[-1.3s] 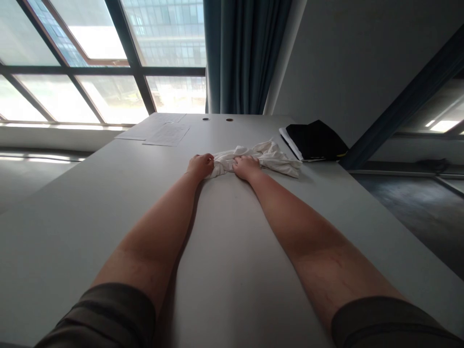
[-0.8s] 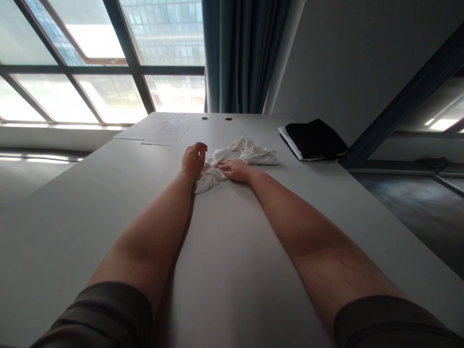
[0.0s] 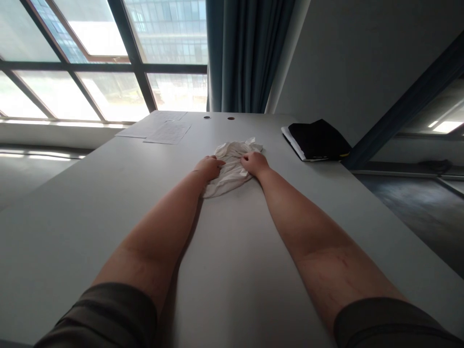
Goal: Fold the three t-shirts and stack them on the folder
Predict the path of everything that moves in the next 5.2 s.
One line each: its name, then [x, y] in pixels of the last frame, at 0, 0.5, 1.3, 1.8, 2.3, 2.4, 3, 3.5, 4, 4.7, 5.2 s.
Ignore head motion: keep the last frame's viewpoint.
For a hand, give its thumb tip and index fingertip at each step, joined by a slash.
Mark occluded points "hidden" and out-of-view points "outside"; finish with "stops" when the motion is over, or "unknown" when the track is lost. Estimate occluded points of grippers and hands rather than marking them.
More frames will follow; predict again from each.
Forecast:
white t-shirt: [232, 167] [245, 176] [248, 187] [240, 190] [233, 207] [228, 217] [229, 218] [229, 219] [231, 215] stops
left hand: [218, 169]/[225, 164] [231, 175]/[230, 173] [236, 173]/[237, 163] [216, 157]/[218, 159] [209, 147]/[208, 155] [210, 147]/[209, 155] [215, 146]/[212, 155] [234, 167]/[233, 157] [228, 166]/[226, 165] [194, 147]/[191, 147] [223, 165]/[222, 165]
right hand: [243, 160]/[242, 162] [262, 154]/[260, 151] [255, 156]/[259, 148] [247, 161]/[246, 161] [230, 180]/[230, 180] [226, 176]/[229, 177] [229, 174]/[228, 171] [243, 155]/[242, 156] [275, 149]/[272, 148] [269, 146]/[270, 150] [259, 148]/[261, 147]

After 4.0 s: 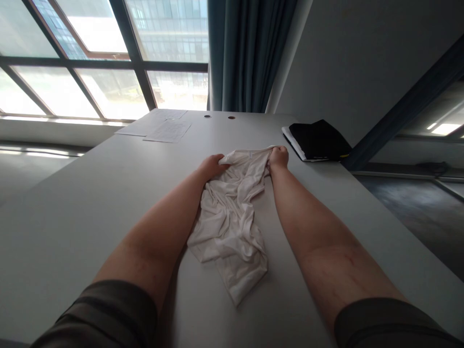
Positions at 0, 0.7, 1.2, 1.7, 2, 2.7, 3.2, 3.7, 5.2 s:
left hand: [229, 166]/[226, 164] [195, 145]/[191, 146] [223, 164]/[222, 164] [218, 163]/[216, 160] [221, 161]/[221, 160] [226, 165]/[219, 160] [222, 164]/[218, 159] [223, 165]/[218, 161] [227, 167]/[222, 158]
right hand: [276, 149]/[273, 148] [270, 146]/[271, 149] [259, 147]/[262, 147] [241, 159]/[245, 162] [239, 158]/[243, 160] [234, 165]/[238, 156] [233, 166]/[234, 158] [234, 170]/[236, 166] [255, 162]/[251, 157]

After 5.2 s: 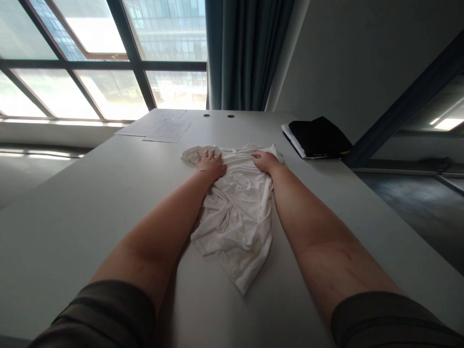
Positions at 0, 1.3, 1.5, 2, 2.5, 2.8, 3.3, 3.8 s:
white t-shirt: [235, 207] [226, 220] [224, 219] [215, 218] stops
left hand: [226, 166]/[222, 157] [204, 201]/[208, 197] [190, 182]/[183, 168] [171, 154]/[171, 156] [160, 156]/[157, 150] [156, 157]/[151, 155] [193, 164]/[195, 162] [184, 163]/[180, 157]

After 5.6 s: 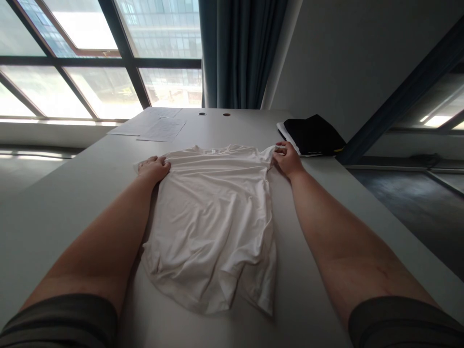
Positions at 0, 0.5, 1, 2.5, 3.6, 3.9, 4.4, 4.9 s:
left hand: [169, 162]/[164, 158] [169, 162]/[165, 158] [169, 162]/[165, 158] [180, 164]/[176, 158] stops
right hand: [271, 155]/[274, 146] [286, 155]/[286, 153] [277, 154]/[274, 150] [284, 157]/[285, 150] [285, 158]/[281, 152] [283, 162]/[280, 159] [277, 154]/[274, 150] [263, 160]/[268, 155]

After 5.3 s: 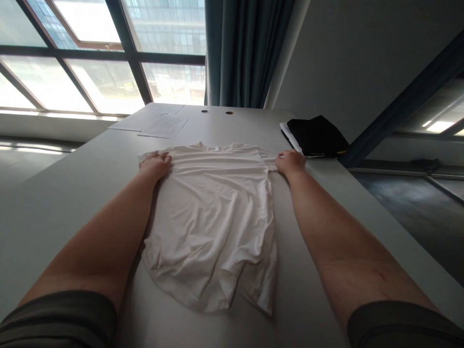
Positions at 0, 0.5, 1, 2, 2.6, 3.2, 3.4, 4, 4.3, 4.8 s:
white t-shirt: [213, 215] [213, 214] [213, 215] [214, 215] [216, 216] [216, 216] [216, 216] [217, 223] stops
left hand: [169, 157]/[166, 153] [156, 161]/[145, 155] [143, 159]/[139, 155] [174, 162]/[171, 155] [200, 167]/[196, 159] [202, 173]/[200, 162] [204, 176]/[201, 164] [204, 197]/[202, 175] [208, 173]/[199, 163] [200, 162]/[193, 154]
right hand: [278, 159]/[278, 156] [261, 163]/[256, 162] [261, 163]/[257, 162] [258, 164]/[255, 157] [243, 166]/[241, 157] [233, 176]/[233, 163] [234, 179]/[233, 164] [236, 193]/[231, 172] [231, 176]/[234, 167] [238, 163]/[242, 154]

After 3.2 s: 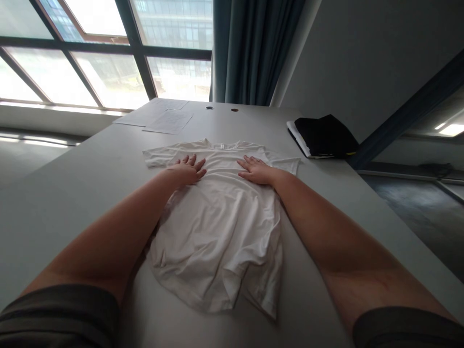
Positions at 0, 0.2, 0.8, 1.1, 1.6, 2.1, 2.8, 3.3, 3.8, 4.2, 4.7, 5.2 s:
white t-shirt: [219, 214] [219, 214] [220, 221] [220, 221] [220, 221] [225, 204] [228, 203] [227, 202] [226, 202] [226, 203] [227, 203] [224, 198]
left hand: [206, 170]/[204, 159] [208, 174]/[205, 161] [208, 195]/[206, 172] [213, 171]/[203, 159] [205, 159]/[197, 151] [210, 145]/[202, 137] [207, 141]/[201, 135] [213, 144]/[207, 140] [205, 140]/[201, 138] [209, 141]/[209, 140] [211, 144]/[211, 139] [199, 167]/[200, 163]
right hand: [237, 174]/[237, 161] [238, 177]/[237, 162] [240, 191]/[235, 171] [235, 175]/[239, 165] [243, 161]/[247, 152] [243, 147]/[247, 141] [245, 144]/[249, 138] [243, 146]/[245, 138] [244, 145]/[246, 139] [243, 145]/[246, 139] [244, 145]/[247, 139] [254, 173]/[253, 166]

